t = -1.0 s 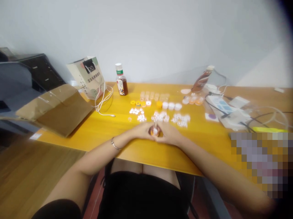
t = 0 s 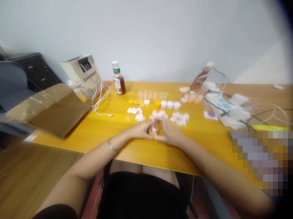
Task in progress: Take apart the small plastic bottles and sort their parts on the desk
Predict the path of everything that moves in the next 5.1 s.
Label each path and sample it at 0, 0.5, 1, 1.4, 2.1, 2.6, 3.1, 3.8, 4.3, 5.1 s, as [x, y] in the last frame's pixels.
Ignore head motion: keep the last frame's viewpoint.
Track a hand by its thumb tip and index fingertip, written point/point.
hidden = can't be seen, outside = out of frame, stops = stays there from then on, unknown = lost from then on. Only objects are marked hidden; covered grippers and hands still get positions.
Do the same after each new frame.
clear plastic bottle shell: [155, 128] [155, 128] [154, 129] [154, 129] [155, 130] [155, 129] [158, 97] [152, 93] hidden hidden
small white plastic insert: [154, 130] [155, 130] [154, 130] [154, 131] [155, 131] [155, 130] [154, 131] [154, 131] [154, 131] [154, 117]
left hand: [154, 138]/[155, 131] [154, 138]/[158, 128] [154, 138]/[155, 130] [154, 138]/[156, 129] [154, 139]/[155, 130] [154, 138]/[156, 130] [156, 141]/[153, 132] [156, 141]/[153, 131] [156, 139]/[153, 132] [157, 144]/[152, 132]
right hand: [154, 132]/[153, 121] [154, 132]/[155, 128] [155, 133]/[154, 130] [153, 133]/[155, 129] [153, 134]/[154, 129] [155, 134]/[154, 131] [157, 98]/[155, 95] [152, 96]/[151, 93] [154, 133]/[158, 134] [155, 118]/[151, 114]

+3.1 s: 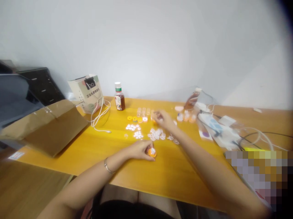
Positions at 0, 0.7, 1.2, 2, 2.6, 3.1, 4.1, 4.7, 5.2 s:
clear plastic bottle shell: [156, 116] [150, 112] hidden hidden hidden hidden hidden hidden hidden
small white plastic insert: [152, 150] [153, 151] [153, 151] [153, 136] [153, 133] [151, 136] [152, 140] stops
left hand: [155, 162]/[151, 151] [154, 162]/[151, 151] [154, 160]/[151, 151] [156, 166]/[151, 152] [151, 139]/[154, 133] [151, 139]/[151, 135] [151, 143]/[154, 139] [152, 145]/[154, 141] [152, 145]/[154, 141]
right hand: [155, 117]/[153, 114] [150, 114]/[150, 111] [152, 154]/[156, 154] [154, 138]/[150, 133] [156, 135]/[155, 136] [154, 135]/[153, 138] [154, 140]/[150, 141] [154, 141]/[152, 144] [156, 140]/[155, 143]

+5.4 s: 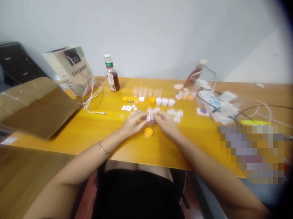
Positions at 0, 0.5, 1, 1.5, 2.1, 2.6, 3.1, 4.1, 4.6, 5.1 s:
small white plastic insert: [150, 117] [150, 118] [150, 119] [146, 115] [146, 115] [148, 117] [149, 119] [149, 122] [147, 119] [151, 129]
left hand: [148, 121]/[150, 116] [147, 121]/[151, 116] [147, 124]/[152, 119] [145, 119]/[147, 112] [145, 119]/[147, 113] [146, 121]/[149, 115] [148, 122]/[148, 118] [147, 123]/[146, 128] [147, 120]/[146, 126] [149, 128]/[149, 131]
right hand: [151, 115]/[150, 117] [152, 114]/[154, 117] [152, 115]/[153, 118] [153, 110]/[153, 111] [160, 109]/[158, 111] [159, 111]/[157, 113] [147, 120]/[147, 119] [150, 117]/[152, 123] [149, 118]/[147, 117] [156, 110]/[157, 112]

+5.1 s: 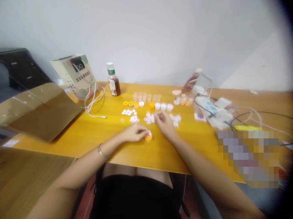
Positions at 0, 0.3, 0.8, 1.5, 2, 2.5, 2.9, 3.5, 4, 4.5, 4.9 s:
orange plastic cap: [149, 136] [151, 136] [151, 136] [151, 136] [151, 135] [152, 135] [152, 136] [152, 136] [150, 135] [156, 117] [183, 108]
small white plastic insert: [150, 133] [148, 127] [149, 127] [148, 122] hidden hidden hidden hidden hidden hidden hidden
left hand: [148, 132]/[149, 135] [147, 126]/[148, 129] [147, 126]/[149, 130] [146, 125]/[145, 128] [151, 134]/[150, 130] [151, 135]/[151, 131] [151, 137]/[151, 132] [150, 142]/[151, 133] [149, 141]/[148, 134] stops
right hand: [155, 115]/[156, 117] [154, 114]/[155, 115] [151, 114]/[152, 116] [150, 120]/[149, 121] [173, 117]/[174, 117] [174, 117]/[175, 117] [165, 120]/[164, 118] [167, 119]/[168, 120] [149, 141]/[152, 134] [157, 119]/[158, 115] [182, 110]/[183, 107]

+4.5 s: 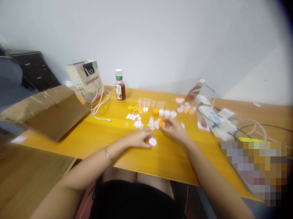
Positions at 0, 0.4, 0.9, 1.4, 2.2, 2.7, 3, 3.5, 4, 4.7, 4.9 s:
orange plastic cap: [162, 123] [187, 116] [180, 116] stops
left hand: [151, 146]/[153, 140] [151, 146]/[153, 140] [152, 146]/[153, 140] [151, 145]/[153, 140] [152, 140]/[155, 141] [151, 140]/[152, 141] [151, 140]/[150, 140] [138, 124]/[140, 126] [139, 125]/[143, 128] [151, 138]/[154, 139] [153, 145]/[156, 147]
right hand: [161, 125]/[162, 122] [186, 118]/[187, 115] [182, 119]/[184, 113] [164, 125]/[167, 127] [155, 146]/[154, 141] stops

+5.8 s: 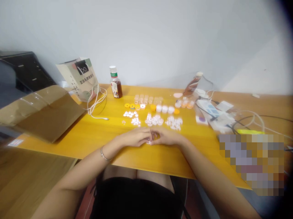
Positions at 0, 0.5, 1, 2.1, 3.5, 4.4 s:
left hand: [150, 141]/[150, 143] [149, 142]/[150, 142] [134, 123]/[135, 124] [150, 139]/[151, 138] [150, 135]/[149, 136] [152, 138]/[152, 138]

